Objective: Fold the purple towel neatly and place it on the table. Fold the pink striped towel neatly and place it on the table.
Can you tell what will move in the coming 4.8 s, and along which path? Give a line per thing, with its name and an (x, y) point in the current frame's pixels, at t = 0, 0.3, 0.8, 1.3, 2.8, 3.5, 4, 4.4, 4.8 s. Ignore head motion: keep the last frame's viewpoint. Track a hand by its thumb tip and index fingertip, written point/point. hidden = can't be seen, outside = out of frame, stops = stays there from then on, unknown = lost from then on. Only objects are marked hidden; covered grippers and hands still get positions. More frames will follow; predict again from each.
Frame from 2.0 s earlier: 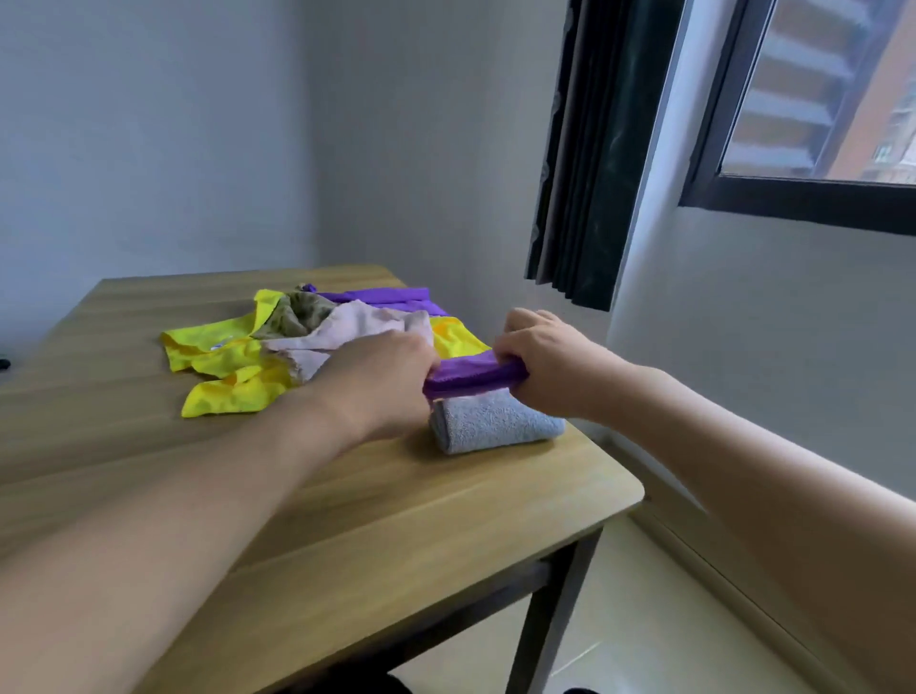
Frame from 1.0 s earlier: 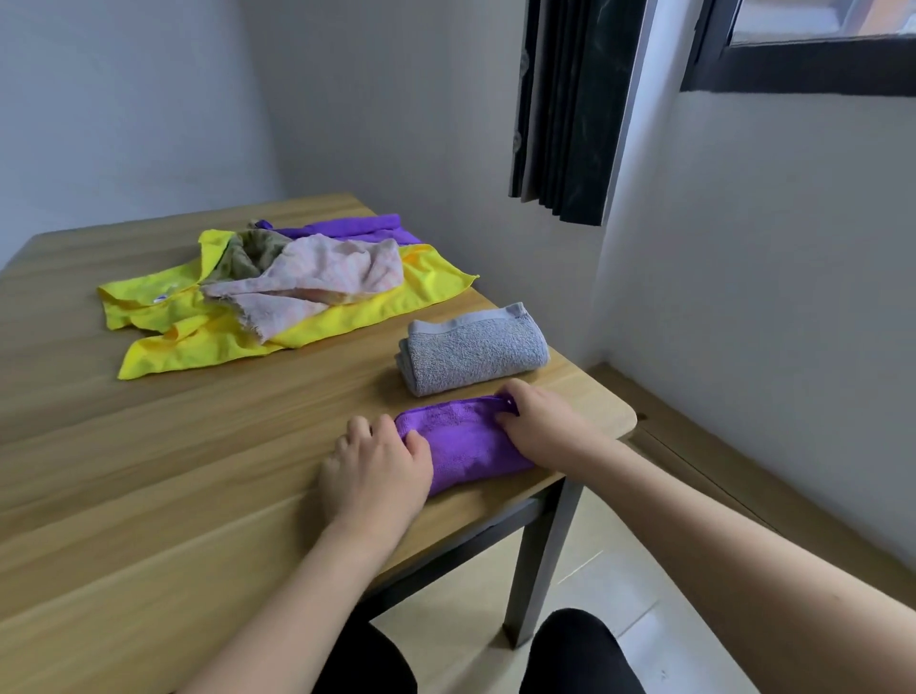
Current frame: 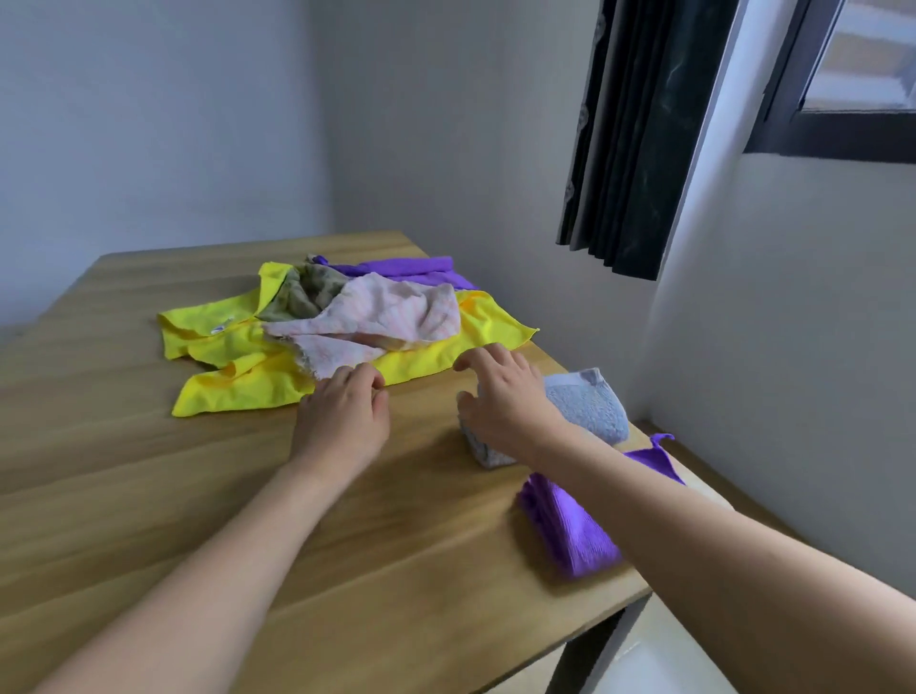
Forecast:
pink striped towel: (372, 318) (372, 318) (366, 304) (384, 210) (636, 145) (628, 119) (562, 133) (688, 178) (519, 217)
left hand: (378, 393)/(376, 386) (340, 348)/(345, 329) (349, 338)/(351, 327) (299, 127)/(314, 141) outside outside outside outside outside
right hand: (464, 390)/(457, 359) (424, 354)/(415, 331) (416, 304)/(416, 310) (458, 167)/(450, 170) outside outside outside outside outside

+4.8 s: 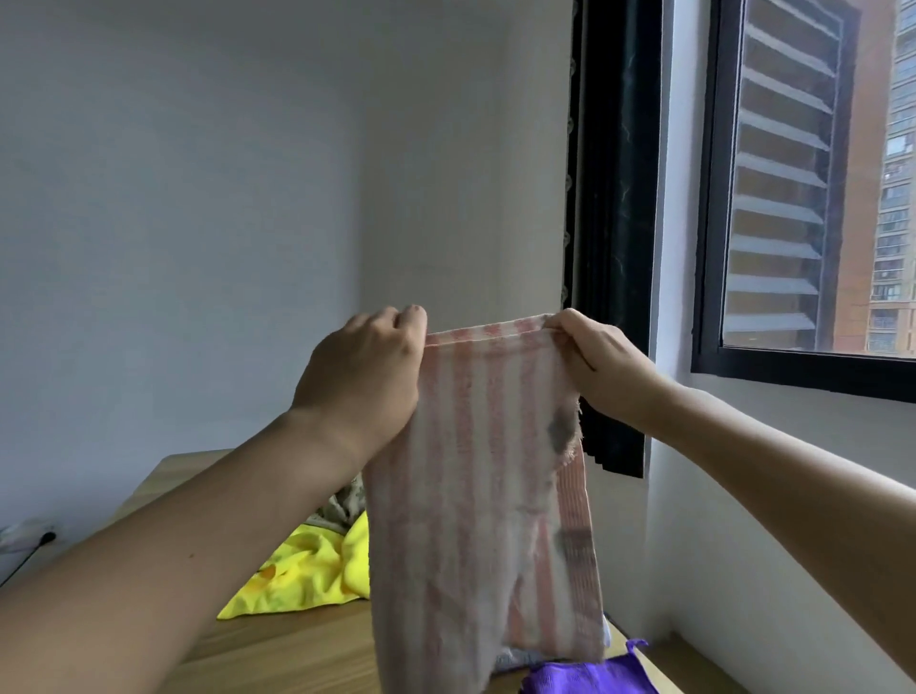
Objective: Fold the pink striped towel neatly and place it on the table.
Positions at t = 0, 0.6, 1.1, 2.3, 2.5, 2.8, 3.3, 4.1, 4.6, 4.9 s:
pink striped towel: (479, 501) (447, 562) (395, 506) outside outside outside outside (389, 685) outside outside
left hand: (390, 350)/(407, 343) (357, 426)/(358, 429) (339, 450)/(345, 454) (361, 654)/(352, 658) (354, 648)/(348, 657) (336, 651)/(335, 666) (338, 647)/(334, 651) (336, 681)/(343, 668) outside (357, 669)/(367, 679)
right hand: (560, 334)/(543, 342) (506, 386)/(529, 403) (480, 432)/(504, 434) (435, 646)/(424, 625) (397, 653)/(399, 640) (394, 650)/(406, 663) (395, 654)/(401, 652) outside outside outside

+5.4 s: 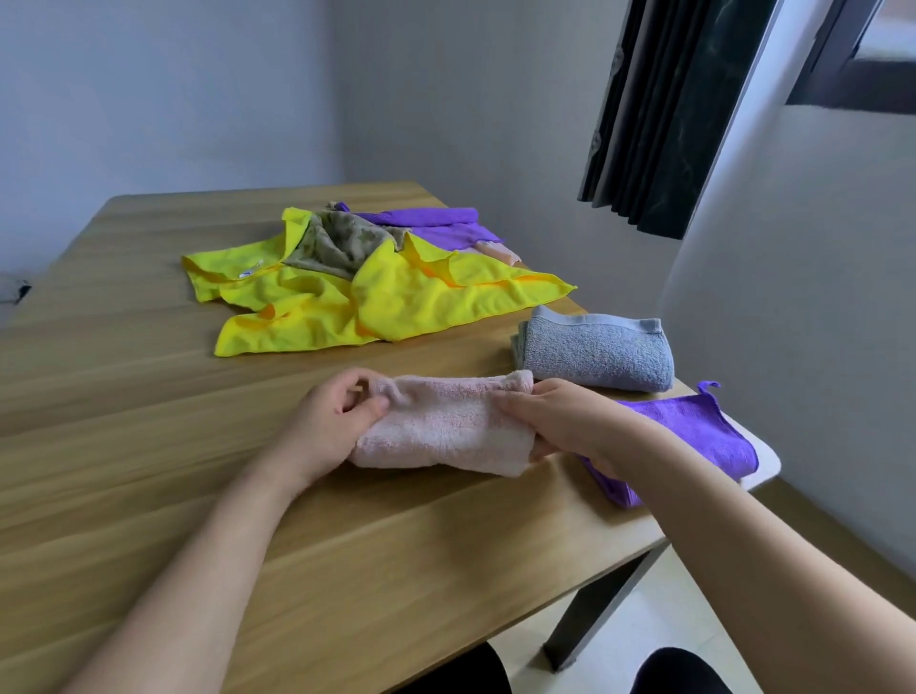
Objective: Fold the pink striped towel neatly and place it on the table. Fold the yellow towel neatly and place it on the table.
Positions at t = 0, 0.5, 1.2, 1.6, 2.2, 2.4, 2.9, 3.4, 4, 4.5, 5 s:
pink striped towel: (444, 424) (432, 428) (494, 490) (508, 490) (505, 501) (505, 501) hidden hidden hidden hidden hidden
yellow towel: (444, 291) (444, 291) (444, 291) (444, 291) (444, 291) (444, 291) (470, 295) (467, 293) (479, 106) outside outside
blue-gray folded towel: (594, 351) (594, 351) (594, 351) (594, 351) (590, 391) (612, 351) stops
left hand: (397, 398)/(397, 384) (375, 399)/(399, 383) (472, 483)/(439, 464) (475, 431)/(459, 422) (484, 364)/(482, 363) (465, 340)/(463, 334) (435, 273)/(446, 255) (466, 223)/(465, 228) outside unknown
right hand: (486, 392)/(496, 428) (494, 391)/(497, 396) (534, 428)/(536, 432) (572, 349)/(557, 321) (569, 361)/(575, 368) (538, 320)/(529, 316) (534, 279)/(532, 256) (535, 294)/(541, 274) outside/(594, 6) outside outside

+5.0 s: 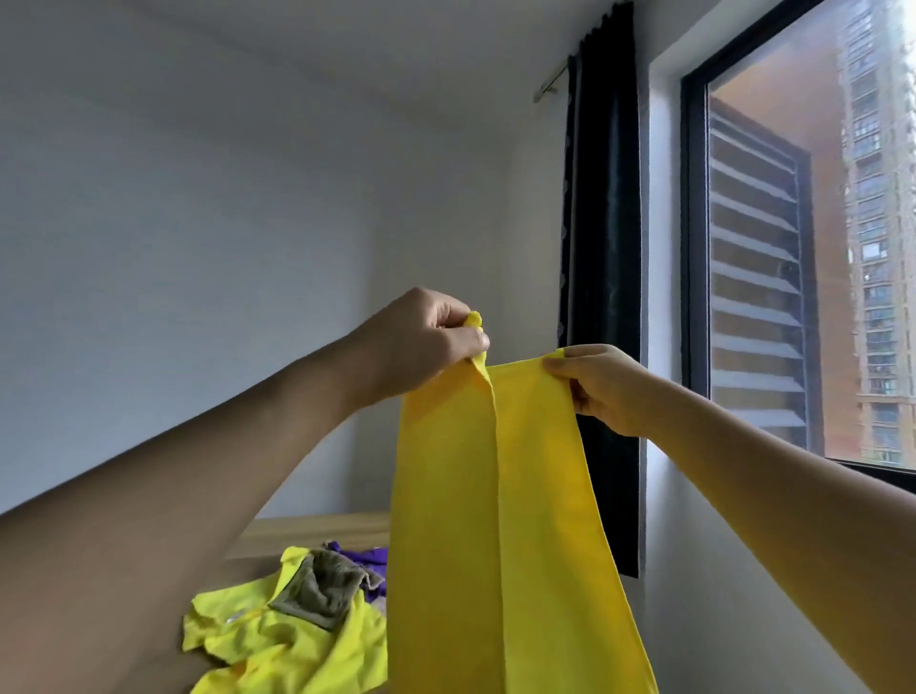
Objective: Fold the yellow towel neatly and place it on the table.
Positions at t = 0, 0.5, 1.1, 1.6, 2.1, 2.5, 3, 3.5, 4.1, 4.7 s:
yellow towel: (504, 537) (483, 517) (497, 531) (540, 556) (521, 548) (475, 545) (429, 553) (366, 543) (410, 507) outside
left hand: (492, 335)/(468, 362) (485, 361)/(479, 339) (514, 418)/(507, 426) (540, 474)/(544, 481) (504, 465)/(522, 445) (466, 393)/(473, 399) (419, 411)/(406, 422) (388, 423)/(381, 424) (376, 419)/(374, 420) outside
right hand: (543, 363)/(537, 364) (532, 381)/(514, 381) (530, 389)/(529, 401) (551, 395)/(549, 409) (554, 408)/(532, 392) (541, 407)/(524, 420) (481, 433)/(464, 444) (433, 445)/(443, 447) (458, 428)/(460, 426) outside

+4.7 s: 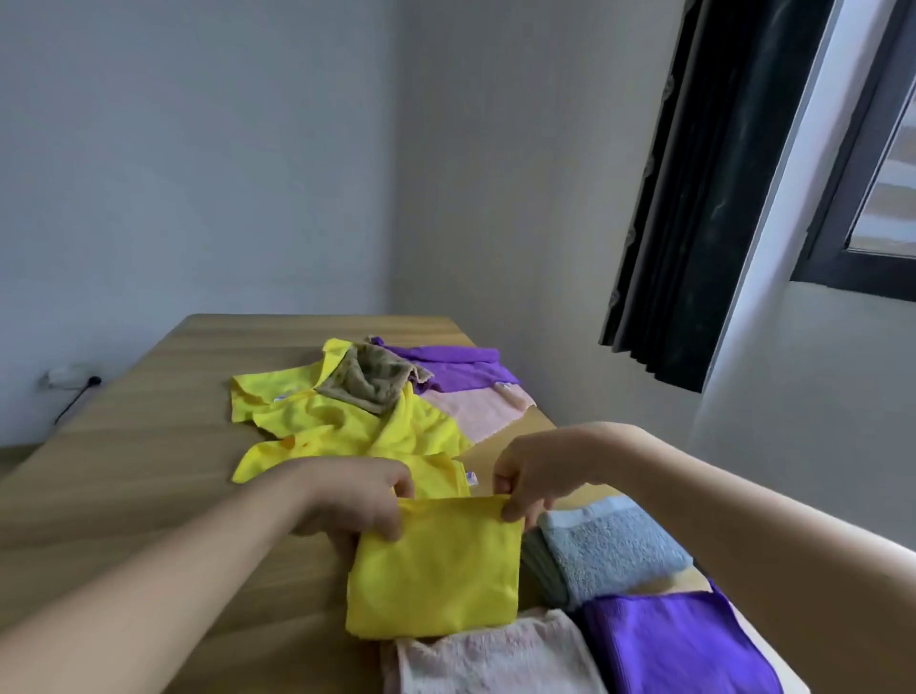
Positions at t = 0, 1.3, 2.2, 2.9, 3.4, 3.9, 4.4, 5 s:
yellow towel: (437, 565) (412, 517) (405, 511) (405, 517) (430, 474) (442, 560) (435, 532) (450, 580)
left hand: (394, 532)/(412, 515) (380, 460)/(380, 448) (389, 435)/(382, 432) (383, 453)/(396, 440) (383, 404)/(402, 404) (371, 586)/(370, 562) (388, 499)/(383, 492) (416, 540)/(416, 539)
right hand: (506, 513)/(507, 508) (440, 454)/(441, 449) (461, 457)/(447, 455) (443, 469)/(446, 457) (481, 410)/(479, 405) (501, 557)/(479, 538) (485, 503)/(464, 502) (496, 531)/(482, 524)

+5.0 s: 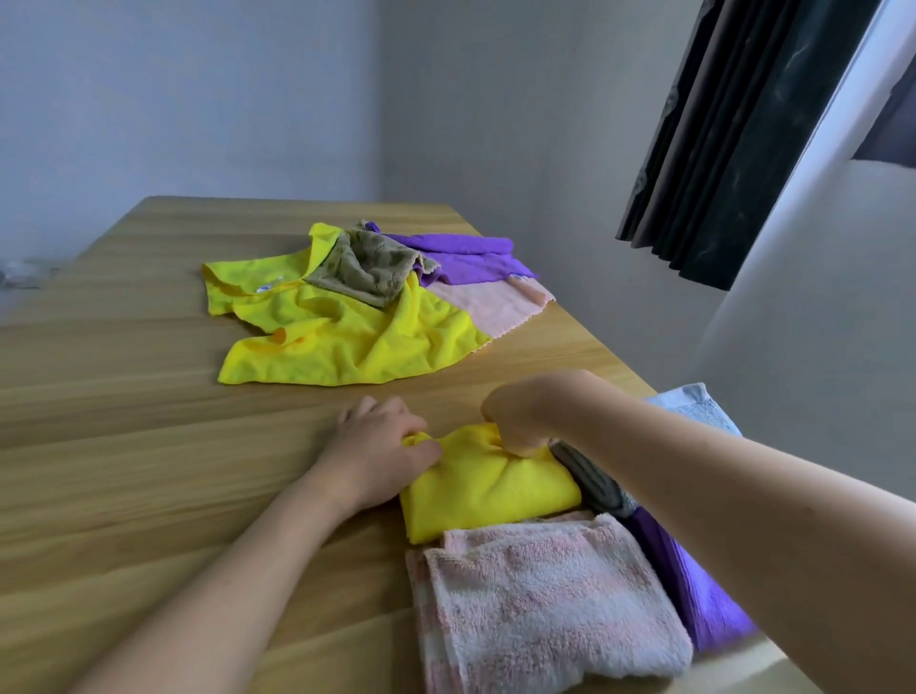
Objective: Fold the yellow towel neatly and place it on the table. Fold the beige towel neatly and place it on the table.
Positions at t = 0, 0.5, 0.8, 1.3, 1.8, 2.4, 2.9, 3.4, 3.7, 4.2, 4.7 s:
yellow towel: (484, 484) (494, 448) stops
beige floral towel: (369, 265) (369, 265) (369, 265) (410, 214) (472, 122) hidden hidden hidden hidden hidden hidden
left hand: (441, 442)/(435, 440) (372, 363)/(366, 347) (378, 293)/(380, 288) (395, 196)/(396, 202) outside unknown
right hand: (529, 432)/(509, 424) (459, 358)/(449, 343) (445, 310)/(438, 295) (432, 268)/(448, 251) (557, 152)/(544, 169) outside outside unknown

